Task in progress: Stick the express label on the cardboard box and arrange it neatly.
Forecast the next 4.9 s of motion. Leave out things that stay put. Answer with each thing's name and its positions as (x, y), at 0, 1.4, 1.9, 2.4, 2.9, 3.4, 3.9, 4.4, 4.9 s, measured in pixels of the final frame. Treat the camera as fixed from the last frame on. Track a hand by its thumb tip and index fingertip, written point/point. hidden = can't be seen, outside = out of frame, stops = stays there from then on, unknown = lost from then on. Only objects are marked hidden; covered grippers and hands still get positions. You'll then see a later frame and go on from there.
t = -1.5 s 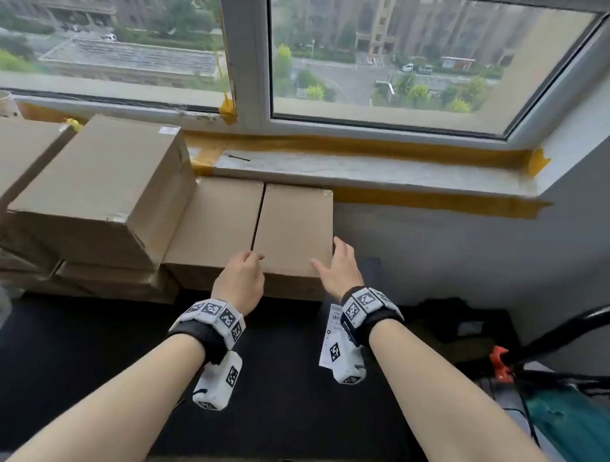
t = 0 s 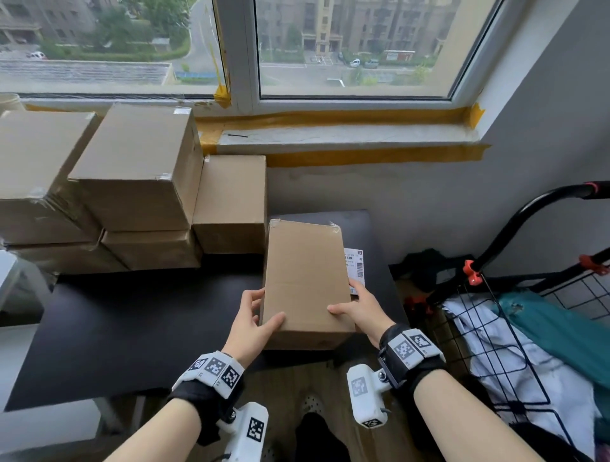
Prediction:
small cardboard box: (306, 281) (265, 290) stops
stack of express labels: (355, 269) (355, 269) (355, 269) (361, 273) (374, 268) (375, 265) (366, 270) stops
white express label: hidden hidden hidden hidden hidden hidden (377, 251) (344, 230) (268, 279)
left hand: (284, 314)/(270, 292) (355, 286)/(352, 274) (344, 296)/(341, 276) (350, 304)/(351, 278) (352, 307)/(360, 278) (356, 303)/(364, 275) (357, 292)/(356, 273) (331, 241)/(317, 228) (250, 289)/(245, 279)
right hand: (328, 309)/(337, 282) (374, 287)/(373, 273) (367, 278)/(364, 271) (358, 280)/(372, 266) (377, 276)/(385, 269) (383, 271)/(387, 271) (389, 260)/(385, 263) (354, 236)/(355, 239) (280, 291)/(284, 289)

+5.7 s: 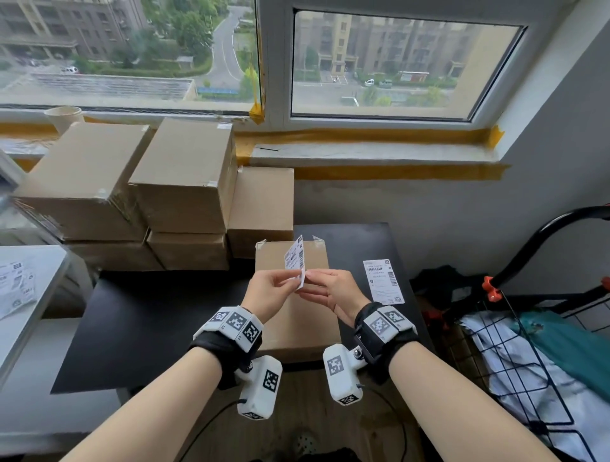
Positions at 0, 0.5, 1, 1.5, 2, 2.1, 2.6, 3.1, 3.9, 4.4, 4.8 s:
white express label: (295, 258) (288, 252) (288, 249) (289, 248) (291, 249) (293, 251) (299, 256) (292, 273) (286, 259) stops
white label backing paper: hidden hidden hidden hidden hidden hidden hidden hidden (345, 281) (358, 291) (347, 289)
left hand: (298, 278)/(300, 270) (288, 268)/(291, 262) (290, 265)/(292, 259) (292, 263)/(294, 259) (294, 264)/(296, 261) (293, 265)/(297, 266) (289, 268)/(293, 273) (268, 259)/(272, 265) (250, 241)/(254, 244) (249, 246)/(253, 244) (258, 242)/(261, 242)
right hand: (306, 273)/(296, 273) (295, 278)/(289, 275) (295, 276)/(289, 272) (297, 273)/(292, 271) (298, 274)/(292, 274) (298, 274)/(292, 274) (293, 275)/(288, 274) (322, 281)/(322, 286) (371, 296)/(371, 298) (369, 313)/(366, 320) (364, 312)/(362, 314)

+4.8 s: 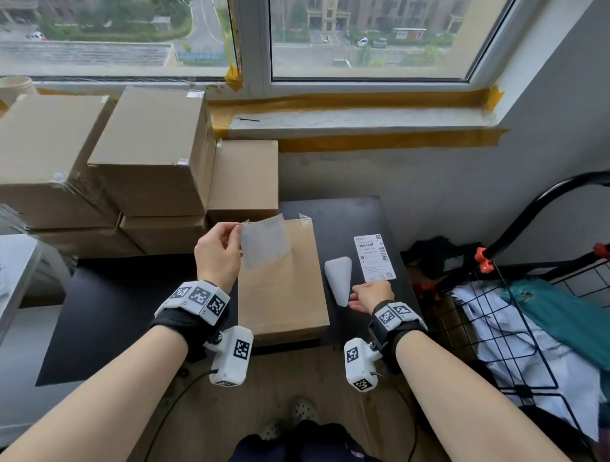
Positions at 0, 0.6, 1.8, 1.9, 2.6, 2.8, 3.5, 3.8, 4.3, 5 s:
small cardboard box: (281, 282) (281, 282) (281, 282) (281, 282) (281, 282) (281, 282) (281, 282) (281, 282) (281, 282) (305, 281)
white express label: (264, 241) (274, 250) (281, 251) (281, 255) (280, 272) (280, 272) (281, 274) (280, 276) (280, 276) (303, 272)
left hand: (238, 225)/(242, 225) (265, 234)/(266, 235) (259, 257)/(257, 262) (259, 260)/(258, 266) (265, 272)/(259, 281) (264, 271)/(261, 279) (260, 270)/(251, 270) (276, 266)/(272, 242) (266, 309)/(260, 269) (262, 295)/(263, 280)
right hand: (354, 291)/(352, 293) (291, 224)/(295, 246) (293, 253)/(291, 245) (294, 256)/(296, 251) (293, 257)/(298, 264) (294, 256)/(299, 263) (297, 255)/(305, 263) (277, 265)/(278, 239) (289, 290)/(296, 256) (333, 296)/(337, 267)

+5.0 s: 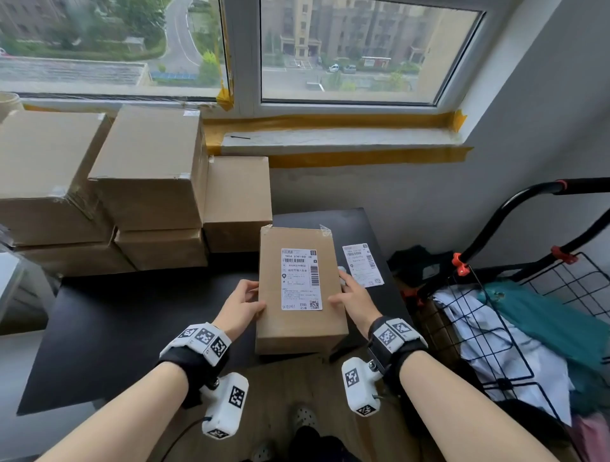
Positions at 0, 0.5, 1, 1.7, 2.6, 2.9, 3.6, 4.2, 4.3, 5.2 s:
small cardboard box: (300, 289) (328, 234) (307, 206) (309, 199) (313, 195) stops
brown cardboard box: (152, 167) (152, 167) (152, 167) (152, 167) (152, 167) (155, 166) (184, 156) (268, 250) (278, 258) (274, 288)
white express label: (300, 279) (333, 217) (310, 191) stops
left hand: (263, 303)/(263, 288) (305, 241)/(300, 224) (282, 217)/(282, 203) (295, 214)/(289, 198) (141, 192)/(137, 182) (106, 175)/(94, 157) (131, 180)/(132, 171) (229, 291)/(217, 253) (241, 303)/(226, 261) (246, 324)/(237, 288)
right hand: (330, 300)/(332, 273) (361, 234)/(362, 217) (339, 210)/(336, 194) (338, 202)/(334, 187) (214, 182)/(218, 172) (172, 168)/(192, 151) (208, 192)/(217, 164) (302, 263)/(310, 244) (314, 277)/(320, 253) (309, 309)/(313, 285)

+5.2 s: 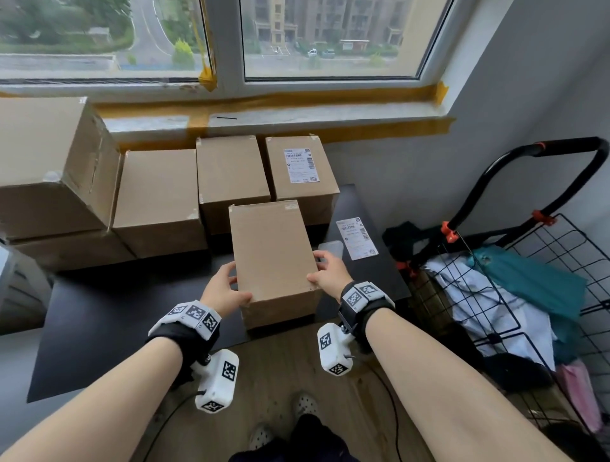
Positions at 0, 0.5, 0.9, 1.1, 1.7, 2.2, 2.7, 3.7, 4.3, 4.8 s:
stack of express labels: (356, 238) (356, 238) (356, 238) (356, 238) (372, 238) (376, 230) (364, 239) (367, 229) stops
white express label: hidden hidden hidden hidden hidden hidden (371, 233) (326, 189) (281, 210) (266, 215)
left hand: (250, 296)/(237, 264) (305, 247)/(303, 235) (361, 234)/(357, 236) (359, 248)/(354, 245) (367, 250)/(364, 235) (367, 236)/(363, 229) (360, 263)/(356, 248) (320, 213)/(320, 213) (268, 225)/(272, 228) (277, 220)/(281, 227)
right hand: (309, 278)/(311, 256) (350, 253)/(339, 242) (382, 240)/(375, 234) (378, 244)/(376, 234) (380, 242)/(380, 241) (377, 237)/(376, 235) (379, 240)/(383, 237) (338, 199)/(342, 194) (297, 212)/(302, 196) (281, 226)/(276, 223)

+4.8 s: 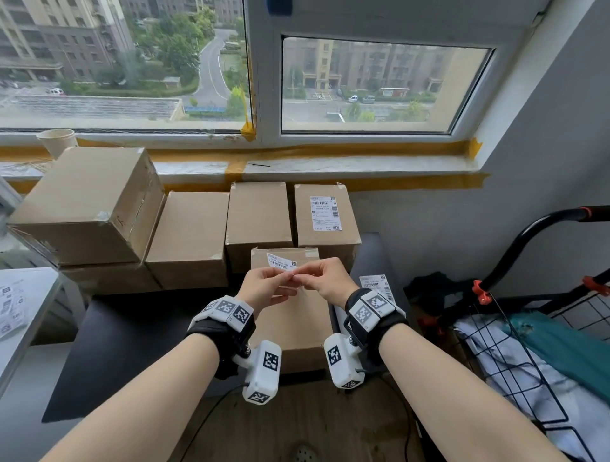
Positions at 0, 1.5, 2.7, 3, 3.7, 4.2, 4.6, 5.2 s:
left hand: (292, 271)/(296, 277) (295, 279)/(295, 284) (283, 285)/(288, 292) (286, 284)/(292, 292) (287, 290)/(293, 297) (291, 292)/(295, 300) (292, 288)/(293, 294) (278, 278)/(279, 282)
right hand: (295, 277)/(291, 272) (293, 276)/(289, 279) (288, 281)/(286, 287) (288, 281)/(287, 284) (289, 282)/(292, 284) (290, 284)/(292, 286) (293, 282)/(290, 291) (315, 275)/(313, 277)

